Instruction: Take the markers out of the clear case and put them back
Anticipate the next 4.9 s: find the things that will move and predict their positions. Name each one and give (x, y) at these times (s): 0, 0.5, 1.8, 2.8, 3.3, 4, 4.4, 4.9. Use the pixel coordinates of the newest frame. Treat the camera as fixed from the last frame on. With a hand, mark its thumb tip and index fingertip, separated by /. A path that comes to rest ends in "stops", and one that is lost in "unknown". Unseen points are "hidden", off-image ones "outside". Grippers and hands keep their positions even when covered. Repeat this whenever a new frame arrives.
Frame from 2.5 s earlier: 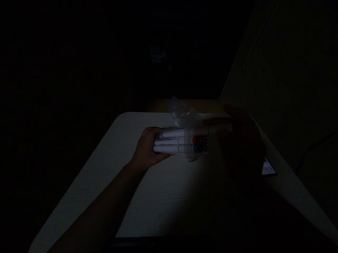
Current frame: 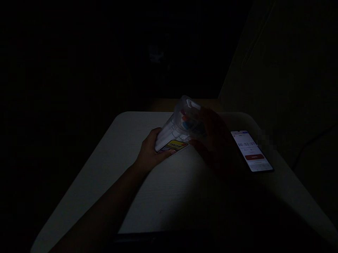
clear plastic marker case: (178, 128) (180, 127) (182, 128) (183, 127) (185, 128) (187, 126) stops
left hand: (175, 151)/(164, 131) (176, 150)/(164, 131) (178, 151)/(168, 132) (178, 152)/(168, 132) (178, 152)/(168, 132) (181, 154)/(173, 134) (186, 152)/(183, 138) (162, 141)/(157, 125)
right hand: (191, 142)/(199, 109) (198, 136)/(197, 112) (189, 141)/(192, 114) (193, 138)/(195, 112) (197, 141)/(196, 114) (205, 128)/(198, 108) unknown

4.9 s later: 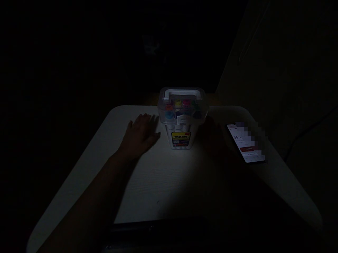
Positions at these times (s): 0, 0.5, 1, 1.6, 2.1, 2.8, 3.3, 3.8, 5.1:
clear plastic marker case: (182, 118) (182, 118) (182, 118) (182, 118) (182, 118) (181, 118) (180, 118) (179, 119) (177, 124)
left hand: (157, 134)/(152, 118) (154, 134)/(149, 124) (155, 134)/(150, 124) (155, 132)/(152, 120) (176, 150)/(173, 126) (180, 149)/(177, 130) (179, 148)/(177, 129) (177, 149)/(177, 130) (175, 154)/(172, 135)
right hand: (197, 134)/(197, 123) (196, 133)/(198, 125) (197, 134)/(199, 125) (197, 134)/(199, 125) (196, 134)/(199, 125) (194, 128)/(178, 111) (188, 120)/(178, 114) (184, 129)/(183, 128) (188, 97)/(186, 89)

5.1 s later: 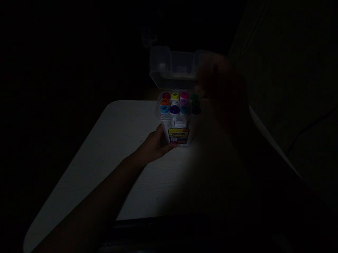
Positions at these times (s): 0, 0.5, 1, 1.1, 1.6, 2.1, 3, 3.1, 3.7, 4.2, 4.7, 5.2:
clear plastic marker case: (179, 114) (180, 116) (179, 118) (178, 117) (175, 117) (176, 118) (169, 114) (170, 116) stops
left hand: (178, 146)/(174, 127) (176, 148)/(174, 129) (176, 147)/(175, 128) (178, 145)/(176, 126) (180, 144)/(177, 123) (180, 142)/(174, 120) (167, 128)/(155, 109) (168, 131)/(156, 110) (168, 134)/(157, 110) stops
right hand: (196, 69)/(193, 63) (195, 68)/(197, 94) unknown

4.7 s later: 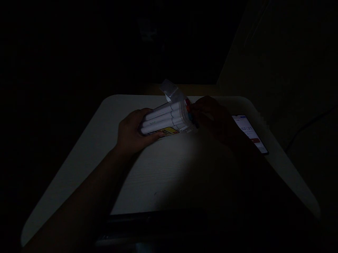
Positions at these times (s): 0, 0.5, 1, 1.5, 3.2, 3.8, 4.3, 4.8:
clear plastic marker case: (167, 117) (168, 117) (168, 117) (169, 118) (161, 113) (166, 117) stops
white marker with dark cap: hidden hidden hidden (171, 120) hidden hidden hidden (162, 165)
left hand: (164, 135)/(153, 112) (164, 134)/(153, 111) (164, 134)/(153, 111) (164, 134)/(153, 112) (157, 127)/(144, 108) (161, 131)/(148, 109) stops
right hand: (192, 113)/(185, 110) (192, 111)/(190, 111) (193, 114)/(184, 110) (200, 106)/(196, 107) unknown

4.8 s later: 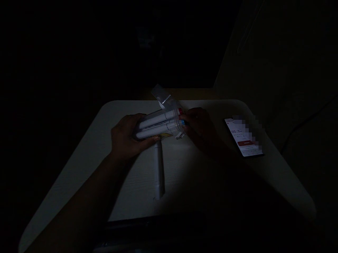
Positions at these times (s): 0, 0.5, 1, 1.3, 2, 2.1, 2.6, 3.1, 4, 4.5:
clear plastic marker case: (161, 122) (160, 116) (158, 115) (160, 117) (163, 126) (164, 126) (162, 123) (163, 124) (156, 118) (158, 119)
white marker with red cap: hidden hidden hidden hidden (164, 120) (165, 120) (181, 118) (175, 121) (207, 108) (202, 124)
white marker with dark cap: (159, 169) (152, 171) (185, 135) (197, 122) hidden hidden hidden hidden (202, 125) (202, 125)
left hand: (159, 138)/(147, 116) (156, 131)/(141, 113) (156, 131)/(140, 112) (157, 133)/(142, 113) (161, 141)/(149, 117) (161, 141)/(150, 118) (160, 138)/(147, 116) (160, 138)/(148, 117) (155, 130)/(137, 113) (158, 132)/(140, 115)
right hand: (186, 126)/(179, 117) (150, 182)/(148, 173) (189, 136)/(178, 130) (198, 129)/(186, 123) (187, 125)/(179, 119) (187, 125)/(179, 120) (209, 111)/(201, 108) (196, 122)/(191, 119) (204, 120)/(205, 111) (198, 129)/(199, 122)

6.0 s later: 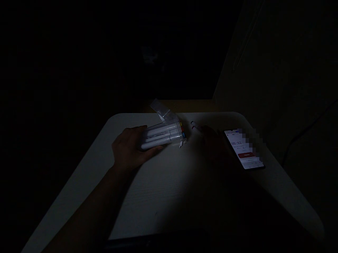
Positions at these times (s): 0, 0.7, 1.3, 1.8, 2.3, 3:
white marker with red cap: (200, 131) (194, 125) stops
white marker with light blue cap: hidden (163, 138) (169, 134) (173, 133) (178, 132) hidden
right hand: (196, 138)/(198, 128) (185, 144)/(177, 132) (191, 136)/(191, 134) (201, 138)/(190, 129) (193, 138)/(191, 131) unknown

